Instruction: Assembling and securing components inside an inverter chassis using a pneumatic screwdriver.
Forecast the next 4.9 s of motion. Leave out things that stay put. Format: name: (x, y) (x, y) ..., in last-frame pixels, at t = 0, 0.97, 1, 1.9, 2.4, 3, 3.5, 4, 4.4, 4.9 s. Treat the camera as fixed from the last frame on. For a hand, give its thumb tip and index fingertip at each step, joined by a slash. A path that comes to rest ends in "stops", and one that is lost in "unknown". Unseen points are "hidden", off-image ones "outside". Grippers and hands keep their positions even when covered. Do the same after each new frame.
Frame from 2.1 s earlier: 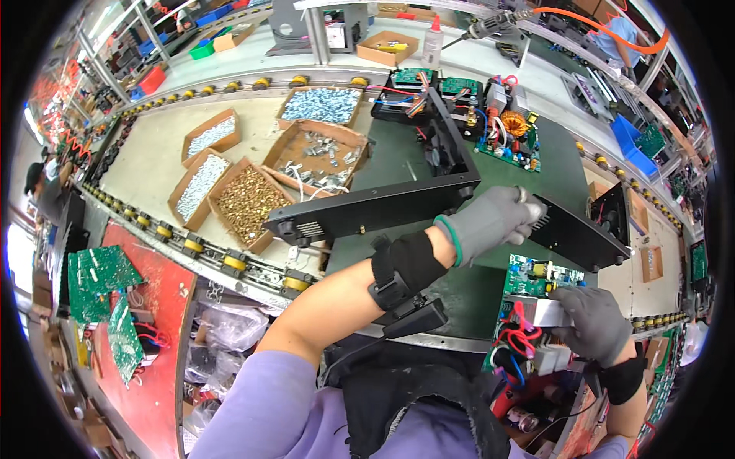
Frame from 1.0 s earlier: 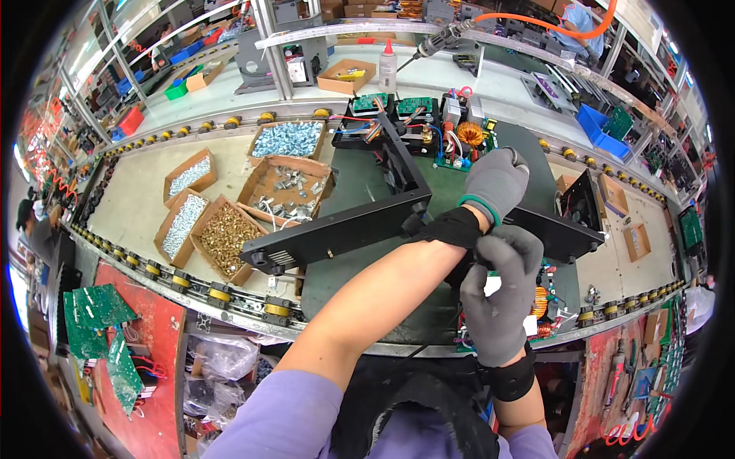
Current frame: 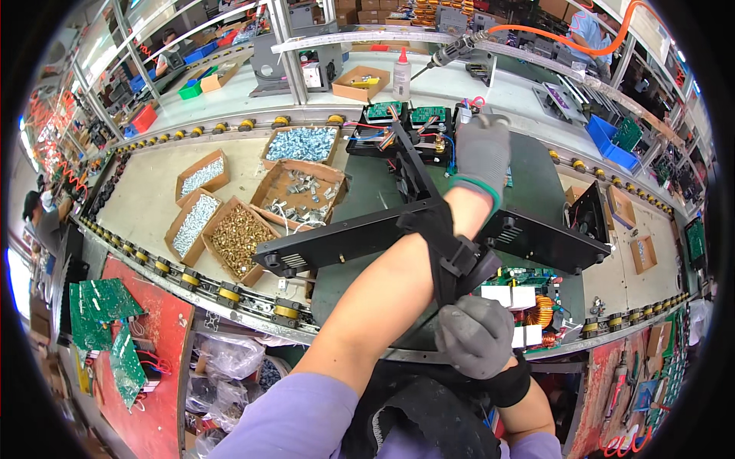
left hand: (501, 120)/(503, 123) (521, 159)/(513, 154) (522, 160)/(513, 155) (469, 105)/(478, 108) (450, 80)/(445, 83) (485, 70)/(477, 59) (473, 105)/(485, 98) (499, 143)/(494, 128) (502, 181)/(493, 171) (502, 258)/(498, 249)
right hand: (442, 324)/(439, 321) (434, 240)/(433, 226) (432, 239)/(430, 224) (434, 293)/(468, 251) (412, 310)/(440, 271) (422, 307)/(463, 259) (444, 297)/(461, 245) (430, 306)/(454, 263) (436, 302)/(431, 289) (434, 225)/(438, 219)

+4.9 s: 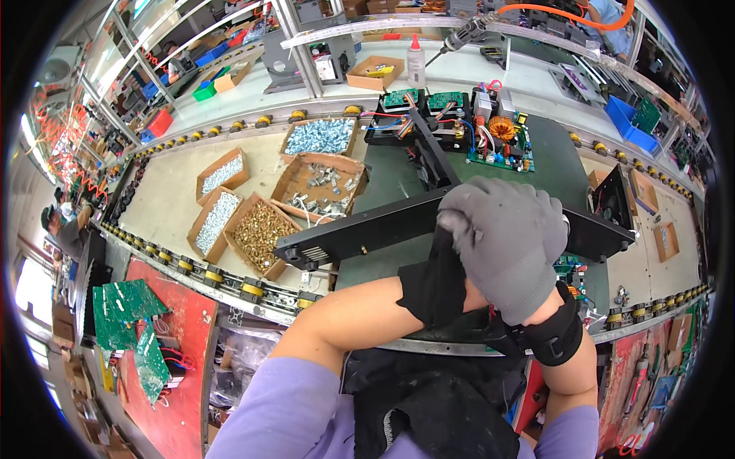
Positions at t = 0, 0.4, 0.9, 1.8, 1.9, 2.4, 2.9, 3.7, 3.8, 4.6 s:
green circuit board with coil and heatsinks: (571, 287) (571, 287) (571, 287) (538, 289) (535, 290) (537, 287) (551, 292) (549, 287) (548, 288) (540, 290)
left hand: (526, 246)/(521, 236) (530, 258)/(525, 250) (466, 227)/(472, 224) (472, 294)/(492, 288) (472, 297)/(487, 289) (491, 322)/(495, 293) (479, 331)/(484, 306) (478, 321)/(474, 295) (476, 318)/(472, 293) (479, 340)/(487, 327)
right hand: (454, 213)/(458, 207) (432, 284)/(438, 265) (580, 292)/(579, 278) (502, 328)/(511, 307) (504, 328)/(511, 309) (507, 326)/(515, 317) (499, 326)/(502, 300) (497, 314)/(502, 307) (498, 314)/(504, 308) (523, 347)/(539, 321)

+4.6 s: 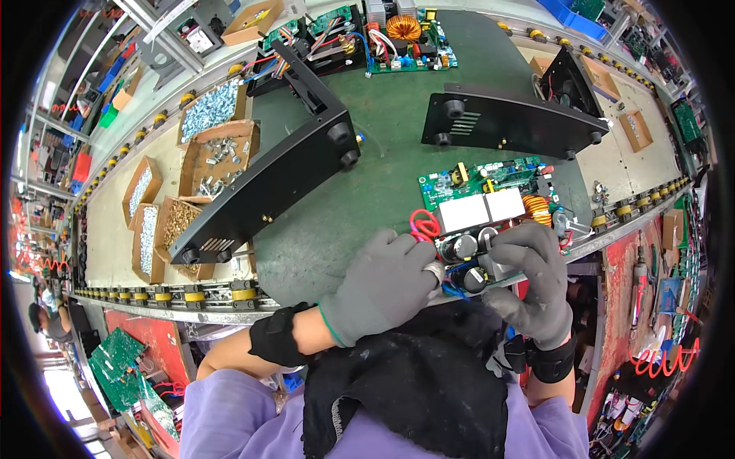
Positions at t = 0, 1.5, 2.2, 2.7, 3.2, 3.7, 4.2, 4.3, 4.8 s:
green circuit board with coil and heatsinks: (488, 224) (540, 231) (541, 235) (546, 218) (534, 197) stops
green circuit board with coil and heatsinks: (409, 37) (409, 37) (409, 37) (409, 37) (409, 37) (409, 37) (409, 37) (409, 37) (427, 51)
black L-shaped inverter chassis: (276, 184) (276, 184) (276, 184) (276, 184) (276, 184) (341, 198) (362, 227) (376, 234) (376, 234)
black L-shaped inverter chassis: (516, 123) (516, 123) (526, 96) (517, 89) stops
left hand: (431, 289)/(436, 273) (461, 230)/(453, 187) (509, 99)/(502, 75) (499, 99)/(489, 77) (311, 217)/(287, 162) (255, 268)/(251, 247) (290, 148)/(303, 107) (324, 171)/(337, 122) (341, 190)/(355, 133)
right hand: (486, 295)/(501, 258) (552, 288)/(548, 268) (586, 292)/(546, 271) (589, 273)/(559, 251) (646, 257)/(637, 245) (468, 267)/(494, 195) (405, 189)/(393, 129) (443, 101)/(436, 59) (418, 23)/(432, 13)

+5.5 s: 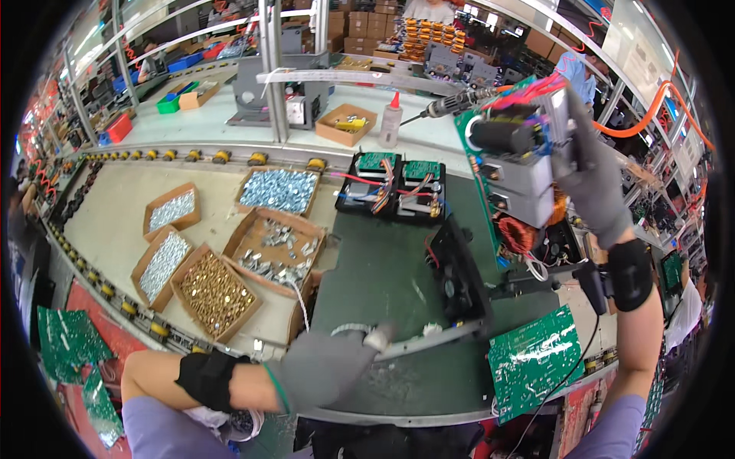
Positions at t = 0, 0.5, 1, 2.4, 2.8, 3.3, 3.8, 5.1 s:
green circuit board with coil and heatsinks: (519, 172) (391, 391) (383, 377) (380, 373) (383, 373) (384, 372) (383, 367) (382, 374)
black L-shaped inverter chassis: (425, 339) (414, 276) stops
left hand: (361, 366)/(386, 327) (331, 279)/(333, 235) (320, 383)/(317, 355) (312, 352)/(308, 344) (324, 346)/(333, 330) (306, 388)/(319, 359) (258, 317)/(256, 289) (222, 353)/(217, 318)
right hand: (555, 154)/(566, 92) (443, 384)/(403, 328) (392, 371)/(373, 335) (357, 370)/(351, 360) (365, 372)/(358, 362) (368, 373)/(356, 368) (398, 416)/(396, 388) (394, 378)/(388, 357)

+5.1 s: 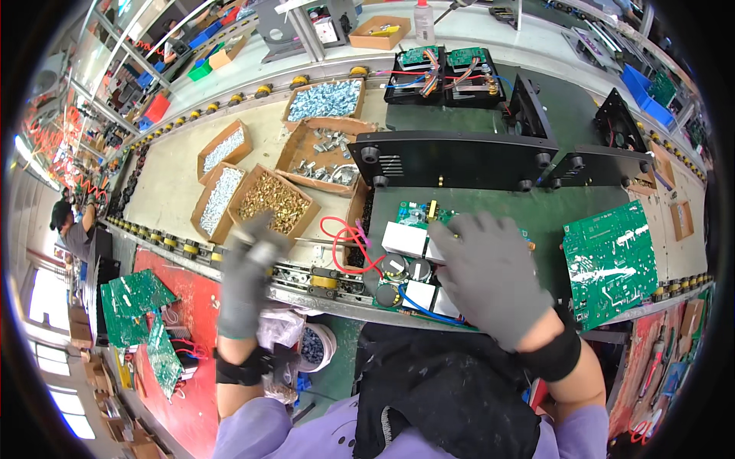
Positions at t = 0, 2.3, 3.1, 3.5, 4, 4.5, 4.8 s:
green circuit board with coil and heatsinks: (442, 264) (513, 242) stops
red pneumatic screwdriver: (656, 358) (669, 350) hidden hidden (664, 299) (544, 249) (550, 254)
left hand: (265, 246)/(264, 217) (366, 226)/(375, 206) (382, 221)/(382, 213) (422, 248)/(421, 238) (416, 203)/(423, 240) (426, 232)/(436, 255) (433, 238)/(443, 252)
right hand: (453, 264)/(445, 237) (650, 347)/(660, 339) (630, 393)/(644, 385) (652, 372)/(665, 368) unknown

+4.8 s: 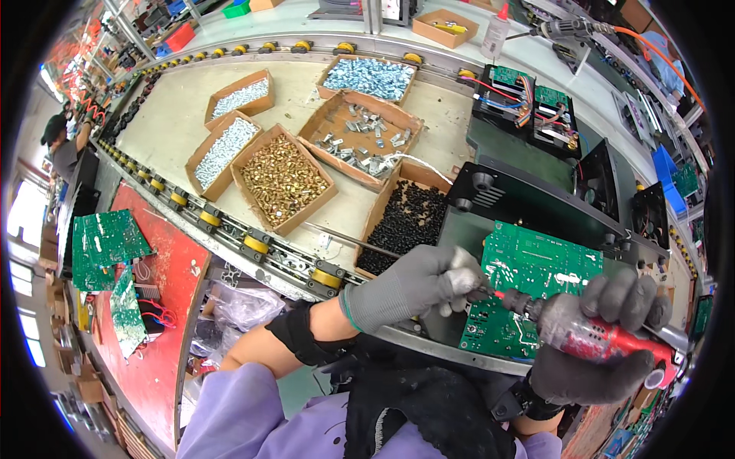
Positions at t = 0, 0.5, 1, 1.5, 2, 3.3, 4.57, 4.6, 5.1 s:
red pneumatic screwdriver: (597, 335) (630, 339) (587, 375) (533, 417) (500, 417) (493, 414) (494, 406) stops
small metal clip: hidden hidden (405, 247) (452, 343) (464, 338) hidden (470, 343) stops
left hand: (473, 272)/(472, 285) (362, 149)/(368, 148) (416, 243)/(427, 230) (449, 345)/(449, 340) (459, 346)/(464, 333) unknown
right hand: (648, 366)/(651, 300) (672, 371)/(670, 331) (619, 403)/(626, 346) (527, 442)/(565, 366) (476, 426)/(523, 361) (475, 419)/(523, 354) (477, 410)/(520, 352) (476, 410)/(520, 351) (470, 426)/(516, 362)

